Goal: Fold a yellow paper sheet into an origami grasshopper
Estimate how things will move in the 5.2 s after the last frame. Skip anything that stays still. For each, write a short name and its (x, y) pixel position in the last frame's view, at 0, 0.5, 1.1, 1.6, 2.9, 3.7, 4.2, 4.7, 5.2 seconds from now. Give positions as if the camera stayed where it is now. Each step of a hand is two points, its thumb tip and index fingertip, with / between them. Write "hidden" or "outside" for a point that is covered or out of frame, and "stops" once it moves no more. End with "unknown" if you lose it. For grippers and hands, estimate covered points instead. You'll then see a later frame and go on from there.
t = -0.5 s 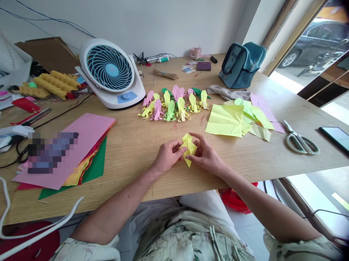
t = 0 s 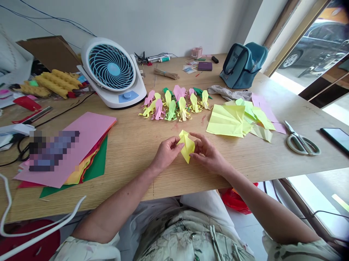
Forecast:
folded yellow origami paper: (187, 146) (185, 147) (185, 148) (191, 147) (194, 152) (191, 163) (194, 162) (197, 157) (197, 157)
left hand: (186, 144)/(184, 146) (186, 142)/(183, 143) (186, 142)/(182, 133) (185, 149)/(184, 137) (194, 144)/(188, 142) (189, 153)/(190, 147) (190, 164)/(190, 165) (197, 165)/(193, 164) (194, 163)/(192, 166)
right hand: (190, 154)/(189, 135) (194, 155)/(189, 145) (196, 149)/(194, 150) (198, 142)/(202, 142) (195, 145)/(196, 147) (210, 156)/(200, 153) (209, 158)/(199, 158) (210, 155)/(204, 159) (207, 158)/(205, 159)

